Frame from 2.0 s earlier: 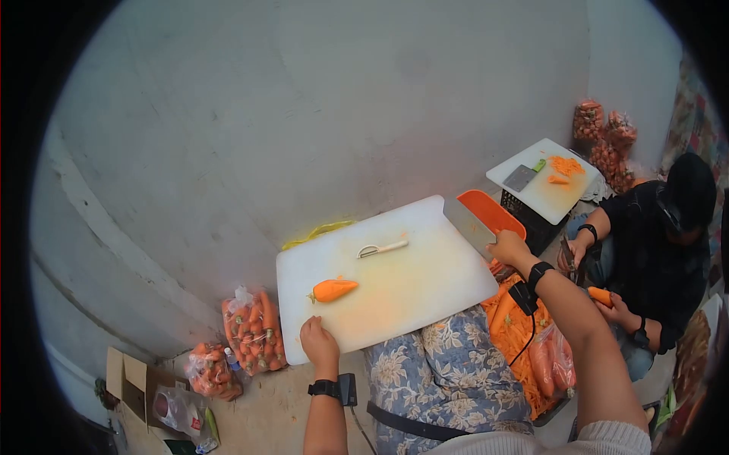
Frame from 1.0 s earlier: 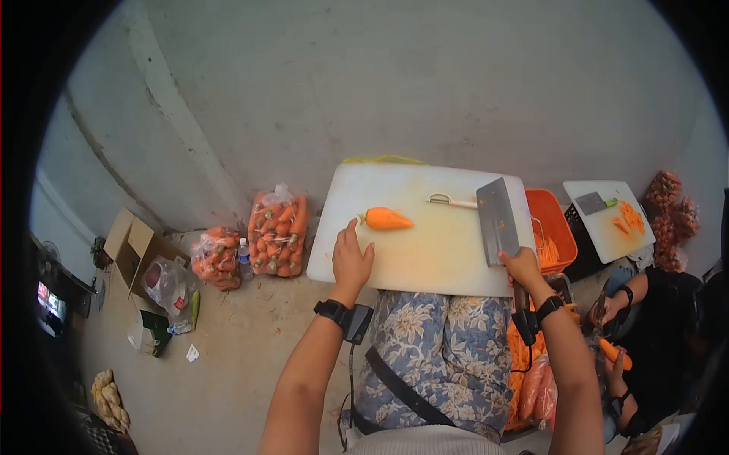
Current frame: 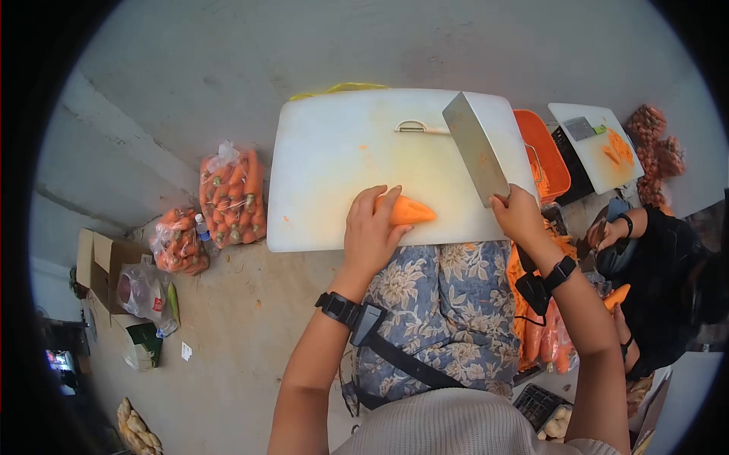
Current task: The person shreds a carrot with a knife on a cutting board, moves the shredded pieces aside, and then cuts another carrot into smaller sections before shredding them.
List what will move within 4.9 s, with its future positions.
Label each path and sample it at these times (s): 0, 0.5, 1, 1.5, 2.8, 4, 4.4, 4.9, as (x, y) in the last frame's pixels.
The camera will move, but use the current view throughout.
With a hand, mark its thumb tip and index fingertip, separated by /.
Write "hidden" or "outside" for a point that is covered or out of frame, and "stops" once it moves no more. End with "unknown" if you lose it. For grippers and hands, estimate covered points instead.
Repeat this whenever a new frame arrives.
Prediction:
steel cleaver: (476, 150) (425, 185) (397, 220) (442, 201) (463, 175) (419, 192) (412, 194) (428, 189)
peeled carrot: (407, 212) (401, 208) (402, 208) (403, 215) (388, 204) (409, 214) stops
left hand: (404, 226)/(396, 193) (398, 226)/(401, 208) (388, 234)/(392, 219) (395, 236)/(388, 219) (397, 223)/(371, 214) (414, 230)/(401, 211) (412, 230)/(399, 207) (412, 227)/(402, 199)
right hand: (494, 201)/(505, 202) (478, 225)/(480, 213) (479, 246)/(463, 222) (497, 241)/(491, 222) (492, 222)/(498, 229) (463, 233)/(470, 235) (464, 243)/(473, 245) (468, 233)/(475, 235)

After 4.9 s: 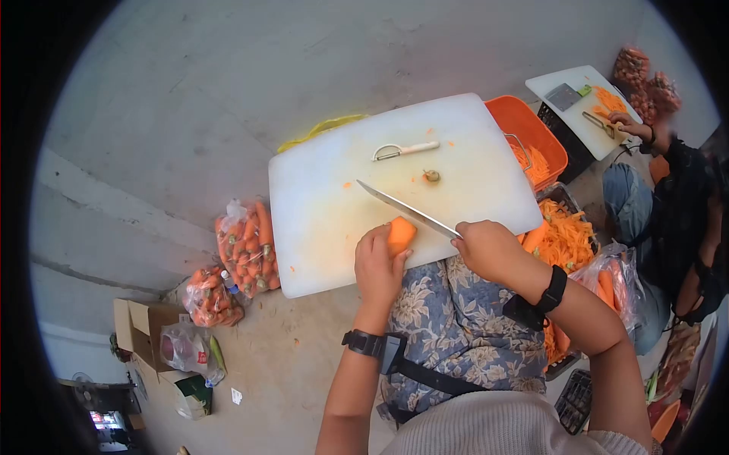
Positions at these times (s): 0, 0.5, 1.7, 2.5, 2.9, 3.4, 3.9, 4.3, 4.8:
steel cleaver: (410, 212) (400, 212) (488, 176) (512, 175) (508, 175) (509, 175) (495, 181) (418, 203) (403, 257)
peeled carrot: (400, 235) (400, 235) (364, 233) (359, 238) (359, 238) (380, 230) (387, 238) (396, 244) (392, 238)
left hand: (405, 250)/(388, 227) (407, 251)/(388, 230) (375, 243)/(350, 222) (490, 206)/(482, 194) (446, 216)/(443, 201) (389, 250)/(364, 230) (394, 250)/(379, 223) (406, 259)/(387, 239) (393, 266)/(394, 253)
right hand: (458, 244)/(467, 243) (447, 248)/(458, 249) (515, 225)/(522, 230) (531, 215)/(537, 224) (530, 215)/(537, 219) (532, 217)/(538, 219) (524, 223)/(533, 223) (468, 231)/(478, 230) (478, 271)/(458, 251)

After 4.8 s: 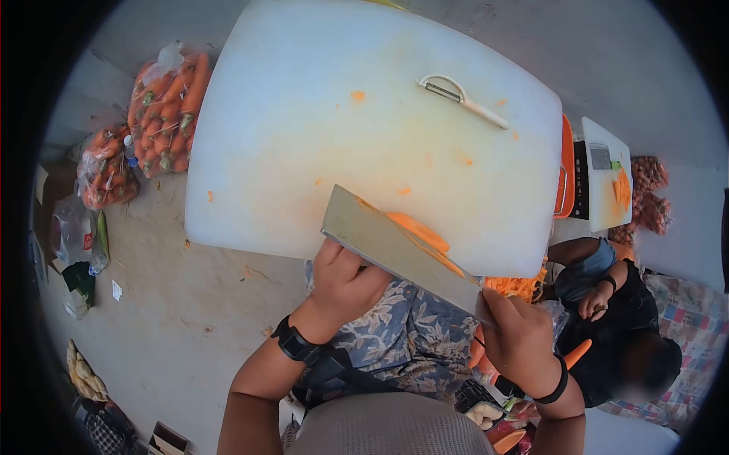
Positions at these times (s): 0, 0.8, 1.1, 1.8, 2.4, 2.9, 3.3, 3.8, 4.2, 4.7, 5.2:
steel cleaver: (399, 250) (424, 278) (411, 276) (354, 225) (385, 248) (409, 261) (402, 253) (377, 231) (364, 206) (381, 224) (399, 252)
peeled carrot: (410, 231) (414, 230) (419, 233) (383, 258) (417, 228) (419, 227) (423, 227) (425, 223) (404, 242) (420, 225) (417, 224)
left hand: (382, 261)/(396, 249) (389, 287)/(393, 250) (398, 298)/(400, 267) (391, 255)/(407, 254) (385, 259)/(399, 251) (385, 260)/(399, 251) (385, 265)/(393, 248) (385, 257)/(408, 255) (400, 250)/(409, 245) (394, 247)/(407, 235) (387, 254)/(396, 244)
right hand: (489, 325)/(486, 298) (507, 342)/(500, 296) (504, 340)/(496, 288) (462, 283)/(461, 260) (493, 323)/(499, 313) (506, 327)/(510, 316) (508, 322)/(507, 301) (479, 288)/(489, 278) (465, 268)/(464, 254) (485, 305)/(490, 295) (502, 321)/(506, 310)

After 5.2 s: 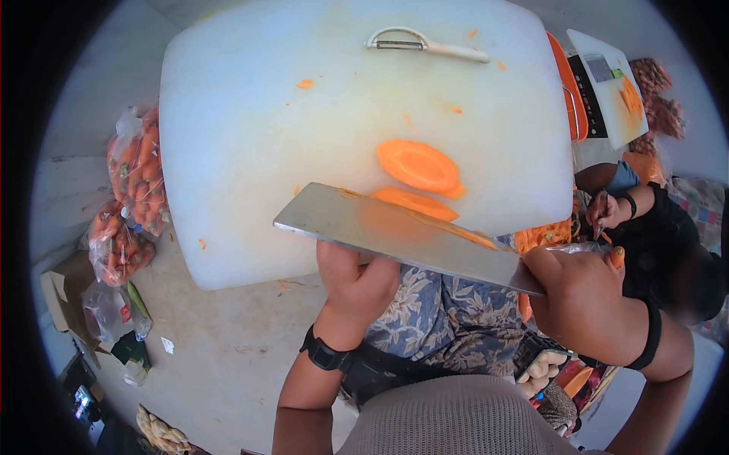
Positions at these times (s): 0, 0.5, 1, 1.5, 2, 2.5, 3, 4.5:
steel cleaver: (402, 239) (388, 234) (347, 206) (351, 230) (382, 242) (386, 232) (372, 227) (374, 233)
peeled carrot: (410, 205) (416, 202) (391, 239) (406, 205) (407, 205) (410, 202) (409, 201) (405, 207)
left hand: (390, 245)/(395, 233) (390, 243)/(394, 229) (402, 235)/(404, 232) (388, 240)/(397, 231) (390, 248)/(394, 237) (397, 248)/(388, 221) (389, 239)/(399, 227) (390, 249)/(395, 235)
right hand: (536, 288)/(538, 276) (534, 280)/(534, 263) (478, 243)/(470, 219) (509, 279)/(514, 266) (533, 290)/(536, 277) (540, 290)/(534, 263) (526, 276)/(523, 253) (522, 287)/(527, 276)

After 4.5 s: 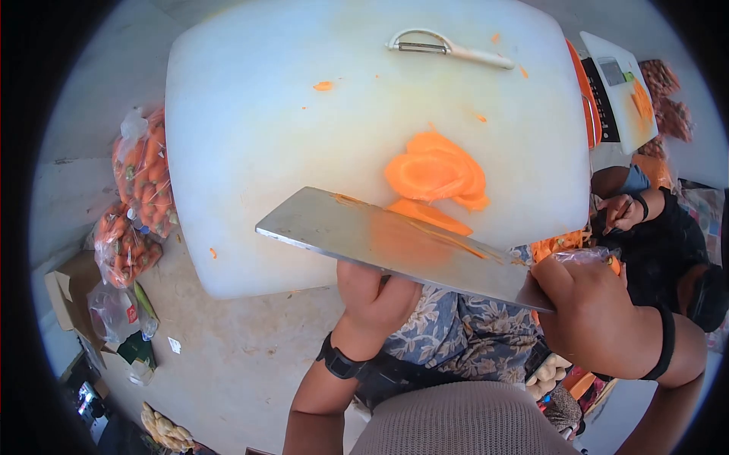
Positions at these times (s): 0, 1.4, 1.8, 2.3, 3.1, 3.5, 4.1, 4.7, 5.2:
steel cleaver: (395, 245) (358, 186) (376, 184) (426, 157) (390, 240) (418, 246) (365, 246) (373, 251) (357, 271)
peeled carrot: (427, 217) (431, 228) (415, 222) (406, 238) (406, 251) (412, 222) (416, 219) (417, 221) (406, 232)
left hand: (410, 260)/(417, 247) (420, 240)/(418, 223) (405, 244)/(390, 212) (399, 257)/(384, 217) (406, 256)/(398, 241) (393, 260)/(394, 243) (390, 267)/(396, 256) (392, 274)/(392, 254) (401, 287)/(398, 271)
right hand: (542, 301)/(548, 290) (482, 238)/(484, 225) (461, 263)/(480, 219) (487, 228)/(495, 215) (504, 279)/(506, 269) (536, 292)/(536, 285) (506, 287)/(497, 263) (502, 281)/(496, 254) (516, 302)/(499, 267)

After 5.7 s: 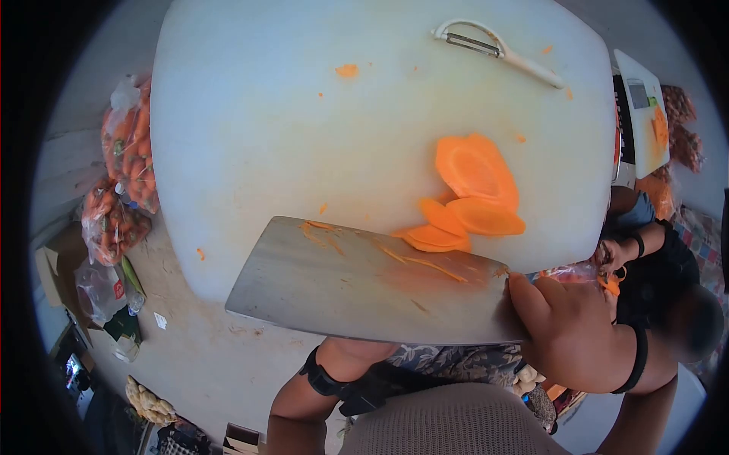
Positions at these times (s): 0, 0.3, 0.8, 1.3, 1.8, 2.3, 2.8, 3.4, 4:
steel cleaver: (370, 284) (344, 258) (383, 309) (346, 265) (365, 306) (377, 313) (341, 281) (368, 312) (354, 274)
right hand: (528, 319)/(518, 285) (485, 297)/(487, 266) (542, 342)/(529, 300) (500, 299)/(493, 268) (537, 341)/(523, 297) (538, 337)/(525, 292) (504, 318)/(498, 280) (535, 340)/(523, 299) (495, 307)/(510, 299)

